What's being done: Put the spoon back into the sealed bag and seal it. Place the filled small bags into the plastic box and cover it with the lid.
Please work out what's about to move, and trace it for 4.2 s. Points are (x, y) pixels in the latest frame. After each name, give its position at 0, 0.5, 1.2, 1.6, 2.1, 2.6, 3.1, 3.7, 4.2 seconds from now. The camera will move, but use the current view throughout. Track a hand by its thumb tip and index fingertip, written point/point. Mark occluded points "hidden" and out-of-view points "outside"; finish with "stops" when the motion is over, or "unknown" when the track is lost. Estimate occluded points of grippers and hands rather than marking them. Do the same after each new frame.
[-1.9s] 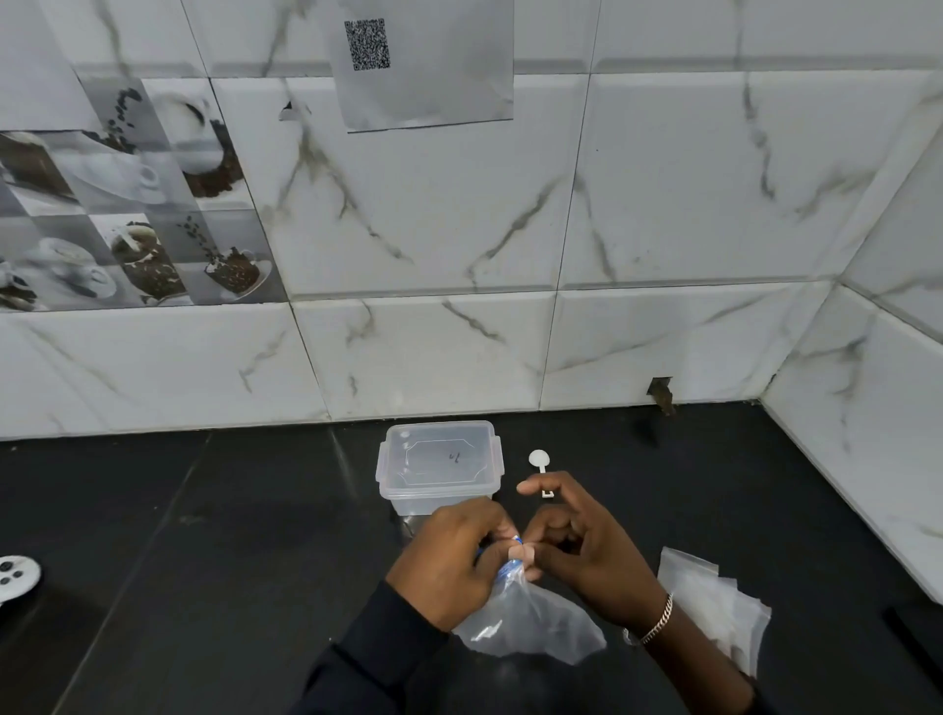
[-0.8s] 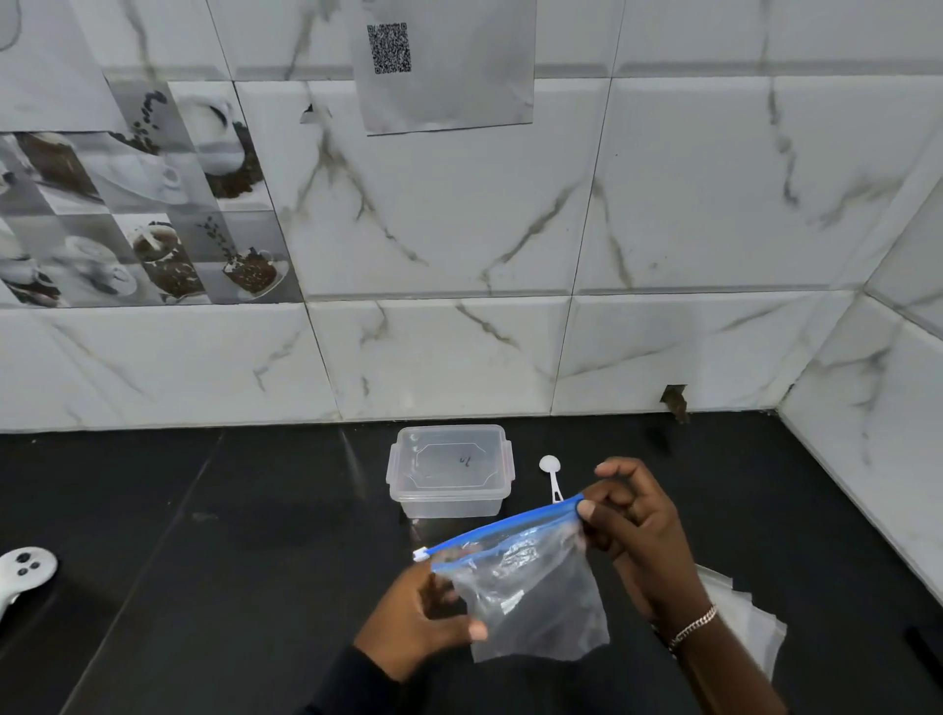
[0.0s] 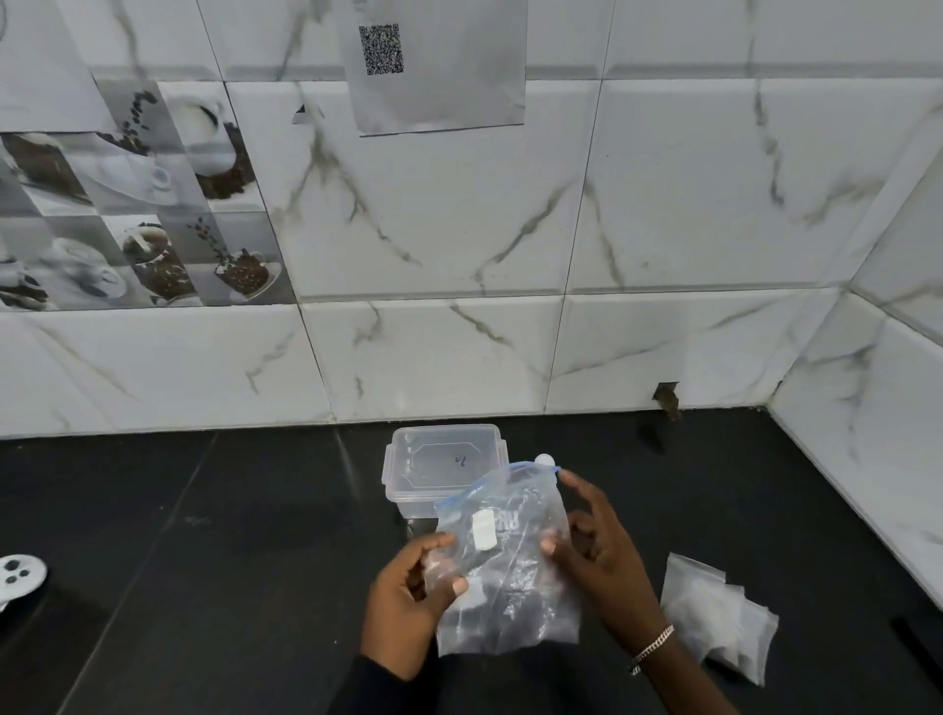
clear zip bag with blue seal: (504, 565) (516, 589) (604, 478) stops
clear plastic box with red latches: (439, 479) (439, 479) (439, 479) (439, 479) (449, 479) (473, 557) (472, 564) (469, 557) (479, 534)
clear plastic lid: (442, 458) (442, 458) (442, 458) (442, 458) (452, 460) (471, 542) (471, 548) (466, 536) (463, 547)
left hand: (463, 588)/(458, 549) (481, 578)/(466, 586) (583, 472)/(571, 490) (588, 473)/(568, 461) (391, 459)/(383, 464) (395, 566)/(403, 567) (394, 571)/(403, 563) (416, 551)/(396, 554) (402, 552)/(401, 542)
right hand: (542, 541)/(555, 485) (568, 556)/(563, 549) (639, 465)/(640, 460) (626, 471)/(638, 448) (495, 462)/(503, 458) (521, 544)/(539, 540) (527, 544)/(537, 545) (527, 543)/(530, 534) (558, 540)/(543, 535)

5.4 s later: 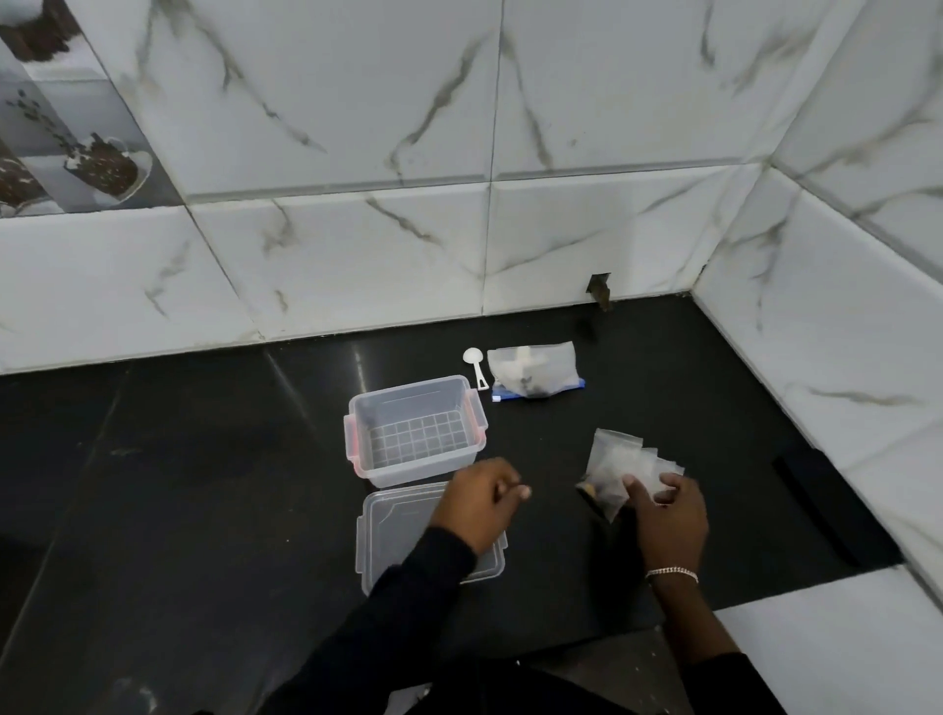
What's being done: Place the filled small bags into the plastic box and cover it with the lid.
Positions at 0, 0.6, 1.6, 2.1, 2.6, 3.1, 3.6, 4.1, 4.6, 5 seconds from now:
small filled clear pouch: (609, 463) (611, 462) (405, 423) (417, 434) (397, 439) (397, 439) (397, 439) hidden hidden hidden
small filled clear pouch: (632, 475) (632, 475) (439, 422) (443, 426) (445, 428) (445, 428) (445, 428) hidden hidden hidden
small filled clear pouch: (659, 470) (659, 470) (659, 470) (659, 470) (631, 467) (629, 473) (622, 468) (493, 388) (396, 431) (394, 429)
small filled clear pouch: (675, 473) (675, 473) (675, 473) (675, 473) (666, 480) (659, 474) (647, 478) (558, 393) (438, 426) (423, 430)
left hand: (526, 488)/(517, 490) (601, 477)/(598, 479) (390, 423)/(396, 420) (392, 407)/(391, 403) (633, 465)/(594, 449) (627, 481)/(608, 433) (618, 471)/(610, 458) (482, 379)/(484, 389) (399, 417)/(401, 418) (398, 417)/(397, 397)
right hand: (628, 481)/(654, 482) (650, 480)/(641, 492) (455, 417)/(456, 417) (470, 404)/(462, 381) (660, 484)/(667, 493) (657, 492)/(647, 494) (642, 484)/(675, 483) (554, 397)/(554, 399) (443, 398)/(445, 396) (442, 402)/(438, 382)

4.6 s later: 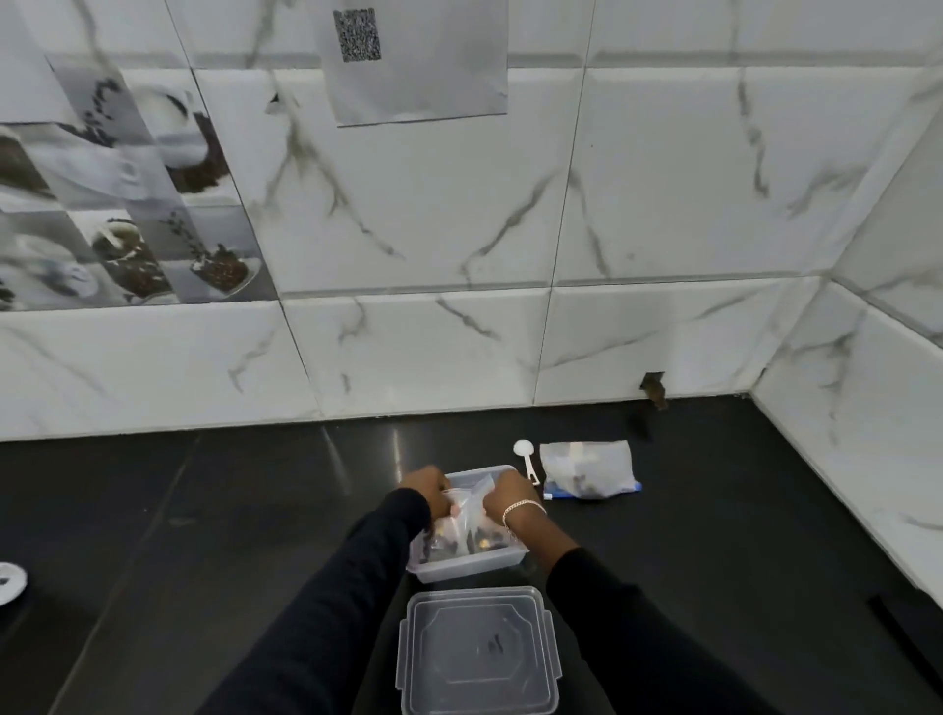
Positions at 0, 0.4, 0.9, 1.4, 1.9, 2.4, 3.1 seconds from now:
clear plastic lid: (477, 652) (477, 652) (477, 652) (485, 654) (467, 515) stops
left hand: (448, 514)/(449, 515) (445, 512)/(445, 491) (385, 568)/(366, 599) (403, 626)/(404, 683) (410, 526)/(401, 503) (404, 525)/(399, 517) (400, 516)/(392, 515)
right hand: (492, 496)/(494, 492) (491, 500)/(487, 478) (549, 547)/(566, 576) (570, 636)/(566, 642) (527, 514)/(534, 507) (521, 509)/(529, 508) (524, 503)/(535, 496)

